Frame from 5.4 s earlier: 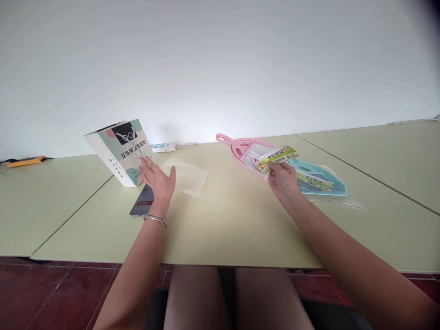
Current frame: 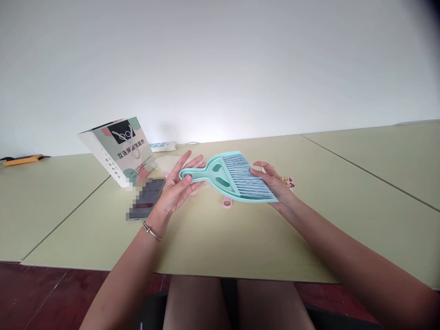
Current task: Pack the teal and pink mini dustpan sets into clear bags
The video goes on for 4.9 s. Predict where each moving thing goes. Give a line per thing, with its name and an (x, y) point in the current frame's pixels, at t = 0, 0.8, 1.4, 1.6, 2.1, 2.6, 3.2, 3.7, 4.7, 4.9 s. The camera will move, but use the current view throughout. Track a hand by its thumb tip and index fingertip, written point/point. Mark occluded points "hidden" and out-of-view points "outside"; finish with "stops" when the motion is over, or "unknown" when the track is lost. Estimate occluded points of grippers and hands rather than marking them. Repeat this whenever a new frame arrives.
teal dustpan: (234, 178) (228, 190) (187, 171) (190, 171) (198, 197) (216, 192) (207, 193) (206, 194) (201, 193) (213, 202)
teal brush: (231, 177) (225, 189) (231, 172) (231, 179) (231, 175) (237, 176) (243, 178) (242, 162) (223, 194) (218, 197)
left hand: (197, 177)/(194, 154) (222, 197)/(211, 180) (188, 171)/(176, 170) (187, 171)/(175, 169) (175, 164)/(178, 159) (201, 177)/(203, 170) (195, 174)/(197, 165) (196, 174)/(198, 166) (202, 175)/(204, 175) (214, 185)/(211, 178)
right hand: (249, 170)/(254, 166) (222, 194)/(223, 188) (241, 178)/(231, 178) (238, 182)/(226, 182) (233, 172)/(228, 173) (235, 174)/(229, 175) (241, 194)/(226, 189) (254, 161)/(251, 164) (231, 177)/(230, 180) (228, 178)/(235, 179)

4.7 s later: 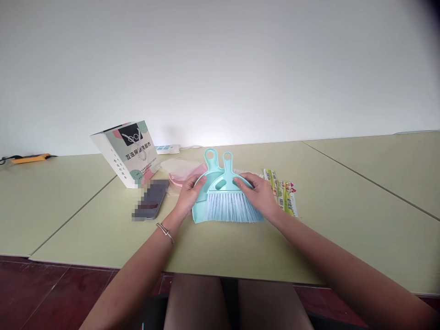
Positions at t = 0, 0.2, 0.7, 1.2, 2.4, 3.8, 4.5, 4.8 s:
teal dustpan: (210, 191) (222, 199) (226, 203) (226, 204) (223, 197) (240, 174) (251, 171) (252, 169)
teal brush: (230, 192) (226, 196) (225, 198) (225, 200) (222, 194) (238, 172) (249, 170) (250, 168)
clear plastic bag: (181, 170) (181, 170) (181, 170) (181, 170) (181, 170) (181, 170) (192, 176) (206, 179)
yellow-green label card: (288, 198) (288, 198) (288, 198) (288, 198) (272, 192) (246, 174) (255, 170) (258, 169)
left hand: (207, 177)/(209, 177) (219, 186)/(216, 180) (216, 184)/(217, 185) (216, 186)/(218, 184) (213, 182)/(212, 180) (207, 180)/(202, 169) (199, 183)/(198, 192) (192, 175)/(194, 190)
right hand: (235, 179)/(234, 183) (232, 180)/(239, 181) (229, 182)/(224, 179) (228, 184)/(235, 189) (252, 183)/(250, 182) (244, 173)/(246, 170) (252, 168)/(256, 165) (256, 167)/(259, 164)

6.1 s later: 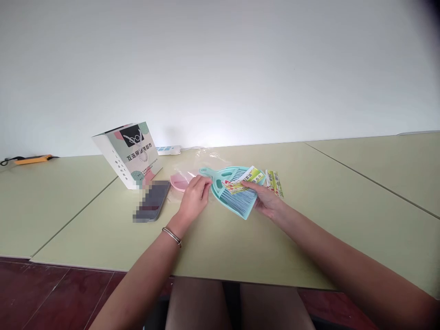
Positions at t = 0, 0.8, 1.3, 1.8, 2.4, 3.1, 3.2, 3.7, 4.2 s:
teal dustpan: (236, 188) (231, 192) (236, 180) (230, 181) (227, 182) (235, 178) (235, 177) (231, 177) (232, 164)
teal brush: (234, 187) (230, 190) (235, 179) (229, 179) (227, 183) (235, 179) (235, 178) (231, 178) (231, 164)
clear plastic bag: (206, 168) (218, 178) (228, 170) (223, 170) (225, 176) (233, 177) (233, 177) (231, 177) (233, 166)
yellow-green label card: (243, 181) (234, 196) (241, 187) (232, 186) (226, 181) (235, 172) (235, 171) (232, 174) (236, 160)
left hand: (208, 184)/(213, 186) (223, 196)/(227, 201) (220, 183)/(215, 178) (217, 187)/(215, 178) (214, 185)/(211, 181) (218, 193)/(204, 175) (220, 201)/(204, 172) (212, 185)/(208, 193) (210, 182)/(209, 184)
right hand: (239, 183)/(239, 180) (232, 193)/(233, 188) (239, 184)/(241, 182) (245, 180)/(241, 176) (239, 182)/(240, 189) (248, 177)/(260, 187) (246, 176)/(263, 189) (237, 189)/(245, 170) (249, 174)/(253, 176)

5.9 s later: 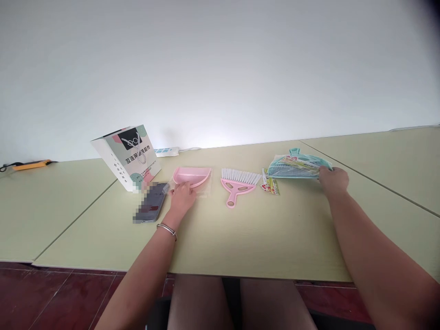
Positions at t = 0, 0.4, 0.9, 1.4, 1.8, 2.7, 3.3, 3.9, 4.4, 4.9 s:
pink dustpan: (191, 177) (198, 170) (233, 207) (219, 186) (196, 171) (231, 197) (230, 205) (228, 200) (224, 198) (222, 197)
pink brush with white bristles: (238, 183) (238, 183) (238, 183) (238, 185) (238, 186) (229, 197) (228, 200) (226, 197) (222, 195) (221, 194)
teal dustpan: (299, 166) (290, 169) stops
teal brush: (298, 167) (289, 169) stops
yellow-green label card: (269, 182) (269, 182) (269, 182) (269, 182) (269, 182) (269, 182) (269, 182) (263, 177) (255, 193) (248, 179)
yellow-green label card: (301, 164) (292, 168) (296, 168) stops
left hand: (191, 191)/(194, 190) (185, 184)/(194, 183) (214, 189)/(215, 186) (201, 177)/(203, 175) (178, 173)/(179, 170) (223, 190)/(223, 180) (220, 187)/(211, 195) (219, 186)/(216, 189) (216, 184)/(212, 188) (214, 183)/(209, 187)
right hand: (320, 170)/(321, 171) (311, 172)/(324, 164) (242, 187)/(239, 188) (246, 179)/(239, 181) (254, 195)/(247, 197) (235, 179)/(238, 172) (230, 187)/(223, 186) (254, 178)/(255, 181) (246, 190)/(249, 191) (254, 188)/(258, 185)

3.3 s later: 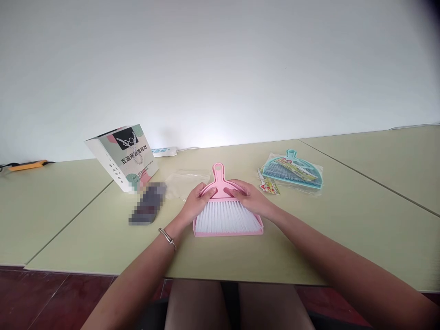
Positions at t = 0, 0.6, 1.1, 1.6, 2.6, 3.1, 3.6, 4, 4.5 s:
pink dustpan: (227, 207) (225, 202) (221, 199) (220, 199) (217, 188) (214, 181) (227, 190) (216, 200) (251, 171)
pink brush with white bristles: (225, 202) (222, 200) (219, 198) (218, 197) (215, 186) (210, 180) (222, 188) (211, 198) (248, 172)
yellow-green label card: (268, 184) (262, 178) (253, 194) (246, 180) (226, 190) (217, 182) (228, 192) (221, 202) (267, 165)
left hand: (217, 189)/(208, 196) (216, 188)/(213, 190) (213, 185)/(209, 189) (211, 184)/(207, 189) (208, 181)/(203, 182) (211, 184)/(202, 179) (216, 186)/(211, 182) (194, 173)/(202, 182) (199, 189)/(194, 183)
right hand: (227, 189)/(221, 187) (252, 179)/(254, 182) (245, 191)/(247, 192) (253, 189)/(257, 185) (217, 197)/(219, 205) (222, 191)/(234, 207) (224, 189)/(225, 184) (217, 199)/(215, 193) (256, 169)/(255, 163)

